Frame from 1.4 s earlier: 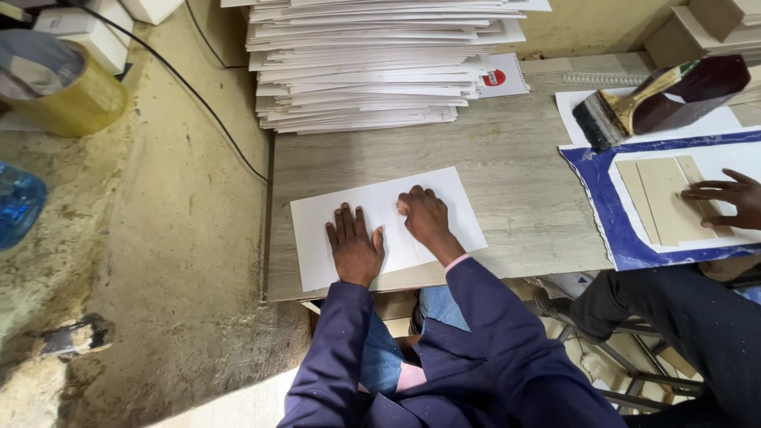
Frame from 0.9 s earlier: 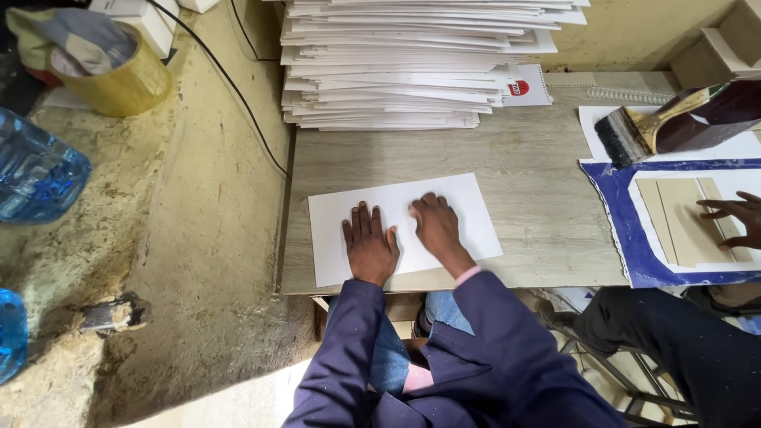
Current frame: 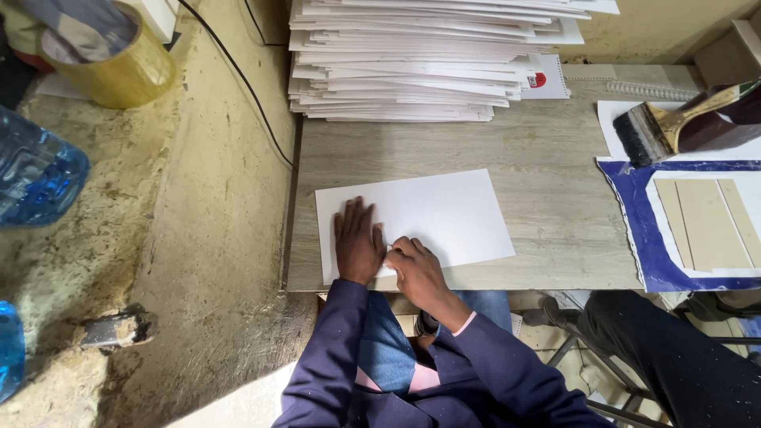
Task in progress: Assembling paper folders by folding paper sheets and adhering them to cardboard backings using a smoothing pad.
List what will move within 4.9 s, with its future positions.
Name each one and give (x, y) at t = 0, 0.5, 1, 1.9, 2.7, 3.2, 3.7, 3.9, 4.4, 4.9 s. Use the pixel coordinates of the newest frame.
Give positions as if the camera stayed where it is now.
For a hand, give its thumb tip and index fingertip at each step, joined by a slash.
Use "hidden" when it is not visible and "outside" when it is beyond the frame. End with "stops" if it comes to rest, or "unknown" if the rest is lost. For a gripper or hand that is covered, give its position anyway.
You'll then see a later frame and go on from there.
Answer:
small white smoothing pad: (390, 257) (411, 214) (415, 242) (393, 255) (400, 268) stops
right hand: (391, 261)/(394, 266) (413, 219)/(411, 220) (414, 243)/(416, 246) (397, 259)/(396, 262) (405, 276)/(402, 278) stops

